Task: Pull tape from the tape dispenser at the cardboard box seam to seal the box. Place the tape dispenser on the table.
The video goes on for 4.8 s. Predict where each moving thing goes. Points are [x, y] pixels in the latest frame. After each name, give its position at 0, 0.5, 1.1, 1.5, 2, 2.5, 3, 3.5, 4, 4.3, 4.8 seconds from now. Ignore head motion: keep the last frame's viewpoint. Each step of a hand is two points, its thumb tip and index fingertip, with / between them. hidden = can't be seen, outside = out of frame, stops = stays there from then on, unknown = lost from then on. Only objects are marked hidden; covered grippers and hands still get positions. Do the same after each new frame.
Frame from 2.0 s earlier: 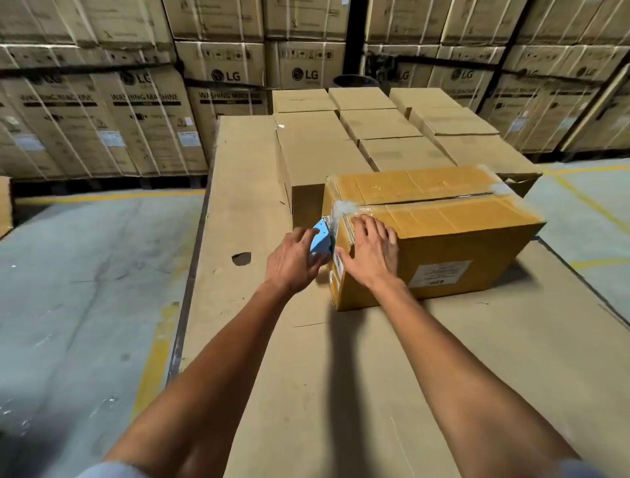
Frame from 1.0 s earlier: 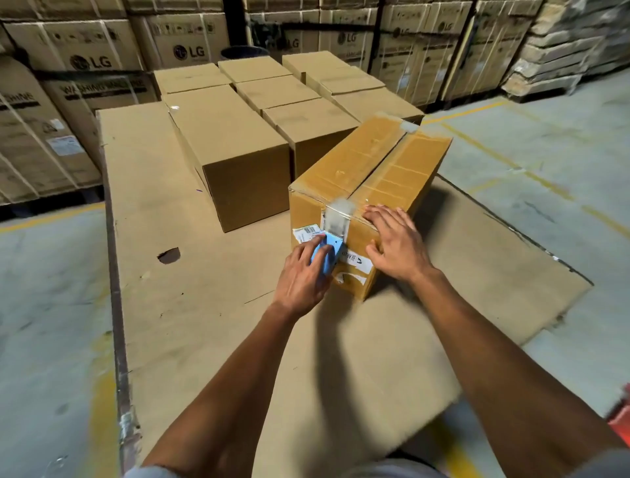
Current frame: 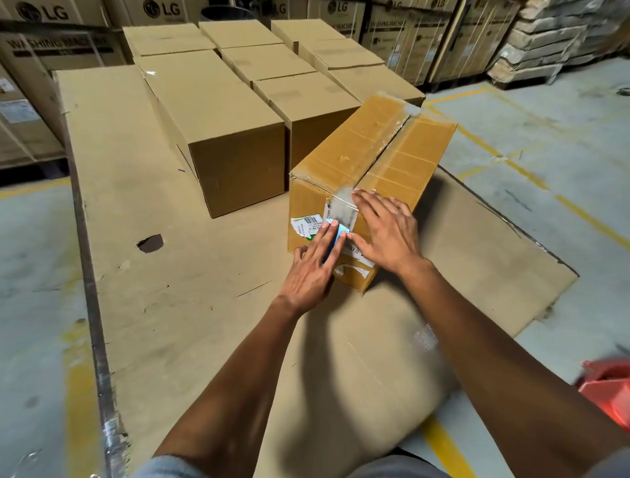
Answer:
blue tape dispenser with tape roll: [335, 235] [334, 236] [327, 235] [328, 236] [322, 247] [292, 258] [272, 268] [277, 248] [264, 276] [252, 291] [243, 294]
left hand: [326, 270]/[339, 229] [323, 266]/[339, 227] [323, 265]/[333, 231] [326, 265]/[333, 228] [317, 274]/[327, 241] [280, 246]/[279, 227] [260, 249]/[267, 232] [293, 275]/[280, 225] [244, 297]/[264, 265] [236, 311]/[252, 280] [228, 311]/[239, 281]
right hand: [350, 232]/[359, 191] [351, 225]/[355, 188] [348, 228]/[354, 190] [349, 229]/[355, 193] [347, 235]/[355, 193] [328, 228]/[317, 196] [268, 237]/[270, 227] [274, 224]/[274, 231] [273, 260]/[273, 265] [273, 285]/[264, 282] [272, 283]/[263, 286]

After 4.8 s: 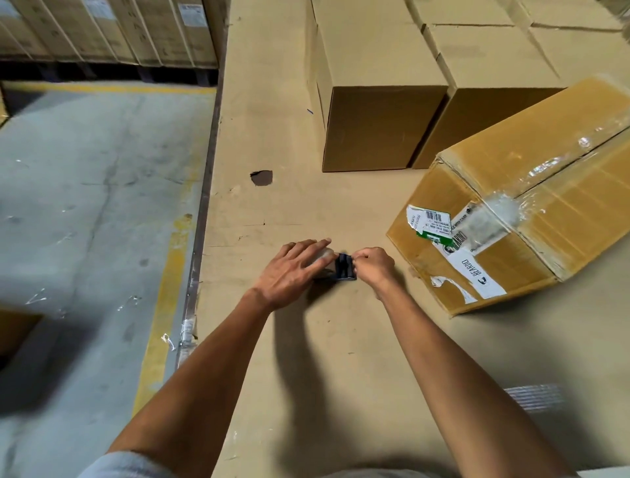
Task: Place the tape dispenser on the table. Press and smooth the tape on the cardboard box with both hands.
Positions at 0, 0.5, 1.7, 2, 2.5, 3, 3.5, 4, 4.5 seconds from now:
orange-brown taped cardboard box: [520, 197] [520, 197] [524, 193] [517, 193] [528, 206] [536, 208] stops
blue tape dispenser with tape roll: [332, 266] [331, 266] [307, 263] stops
left hand: [310, 274]/[331, 250] [298, 277]/[323, 248] [422, 238]/[422, 204] [497, 228]/[503, 190] [546, 251]/[538, 228] [541, 255]/[538, 225] [543, 255]/[562, 229] [536, 259]/[558, 231] [522, 265]/[556, 231]
right hand: [361, 264]/[350, 263] [353, 267]/[350, 262] [466, 197]/[458, 180] [504, 231]/[527, 209] [563, 268]/[576, 240] [555, 265]/[587, 246] [554, 263]/[579, 233] [556, 266]/[576, 238] [542, 270]/[577, 238]

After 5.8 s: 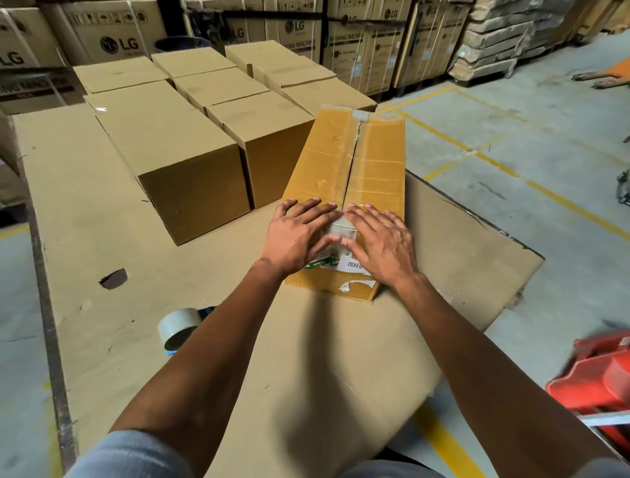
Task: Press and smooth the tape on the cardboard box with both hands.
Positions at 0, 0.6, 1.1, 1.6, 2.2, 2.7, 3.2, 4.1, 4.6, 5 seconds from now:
left hand: [336, 233]/[336, 208] [335, 228]/[337, 207] [336, 236]/[336, 208] [338, 239]/[336, 207] [336, 239]/[337, 208] [325, 239]/[332, 216] [338, 244]/[332, 207] [335, 248]/[332, 214] [343, 238]/[336, 209] [329, 250]/[330, 216]

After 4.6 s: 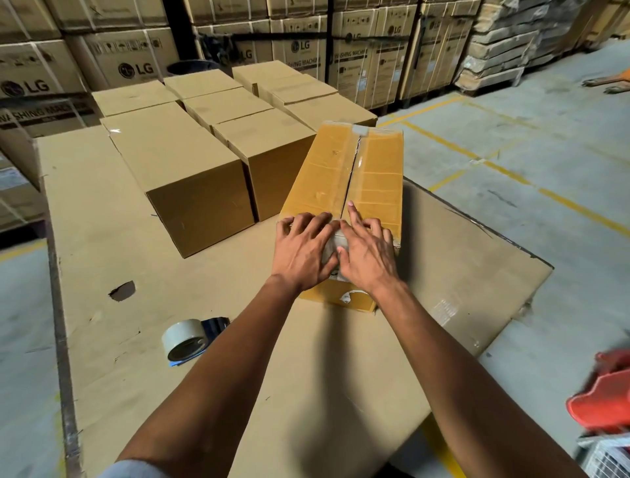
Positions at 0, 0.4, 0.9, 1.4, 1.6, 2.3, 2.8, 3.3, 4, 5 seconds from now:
orange-brown taped cardboard box: [345, 210] [345, 209] [343, 209] [344, 211] [345, 211] [346, 211] [337, 208] [334, 211] [323, 206] [287, 202]
left hand: [340, 251]/[333, 223] [326, 263]/[327, 229] [332, 250]/[327, 219] [328, 253]/[328, 224] [334, 249]/[331, 220] [327, 256]/[329, 222] [295, 244]/[298, 207] [368, 246]/[353, 225] [335, 227]/[324, 193] [268, 221]/[259, 188]
right hand: [340, 248]/[343, 219] [351, 248]/[346, 229] [332, 241]/[345, 214] [340, 244]/[346, 226] [335, 239]/[343, 221] [343, 246]/[349, 225] [319, 244]/[307, 214] [377, 231]/[365, 198] [358, 205]/[363, 167] [311, 199]/[307, 170]

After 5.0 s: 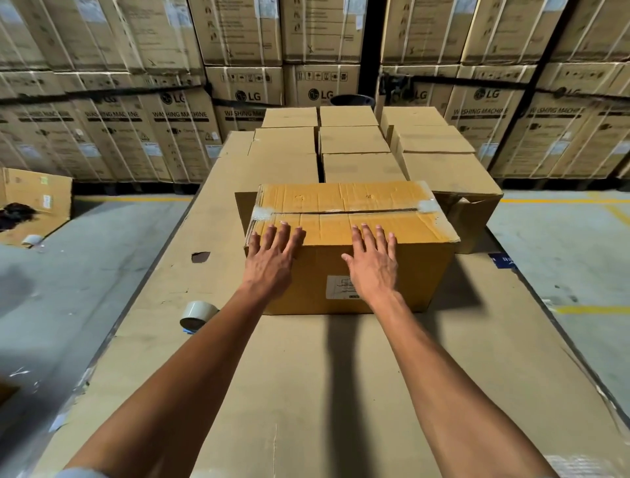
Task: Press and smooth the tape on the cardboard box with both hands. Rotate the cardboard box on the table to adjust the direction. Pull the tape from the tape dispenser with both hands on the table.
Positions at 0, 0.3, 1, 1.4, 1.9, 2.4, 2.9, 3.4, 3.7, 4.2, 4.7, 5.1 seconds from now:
orange-brown taped cardboard box: [349, 244] [368, 243] stops
blue tape dispenser with tape roll: [199, 316] [199, 316] [215, 321] [213, 321] [219, 324] [217, 322] [215, 323] [223, 320] [225, 322] [221, 321] [226, 320] [221, 320]
left hand: [293, 256]/[297, 223] [259, 284]/[263, 248] [199, 320]/[207, 298] [198, 316]/[204, 301] [206, 317]/[219, 298] [197, 319]/[212, 299] [193, 319]/[205, 300] [211, 321]/[215, 300] [212, 320]/[215, 302] [207, 315]/[210, 301] [219, 316]/[215, 301] [207, 312]/[207, 299]
right hand: [345, 254]/[357, 224] [302, 288]/[301, 257] [231, 321]/[241, 321] [224, 322]/[230, 328] [225, 323]/[231, 326] [228, 323]/[229, 326] [228, 320]/[237, 327] [236, 314]/[239, 317] [240, 317]/[246, 318] [239, 318]/[248, 317] [243, 318]/[247, 319] [245, 319]/[251, 318]

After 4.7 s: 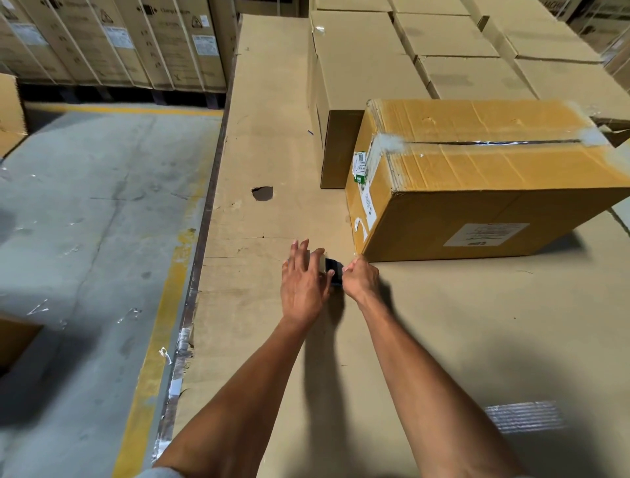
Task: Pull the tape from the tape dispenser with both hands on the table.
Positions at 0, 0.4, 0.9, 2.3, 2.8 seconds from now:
blue tape dispenser with tape roll: [328, 270] [322, 270] [329, 271] [304, 232] [301, 226]
left hand: [330, 268]/[318, 250] [317, 265]/[308, 248] [329, 269]/[317, 247] [299, 230]/[290, 206] [294, 224]/[290, 200]
right hand: [350, 268]/[351, 269] [352, 269]/[355, 268] [353, 276]/[356, 272] [326, 231]/[326, 227] [330, 224]/[327, 220]

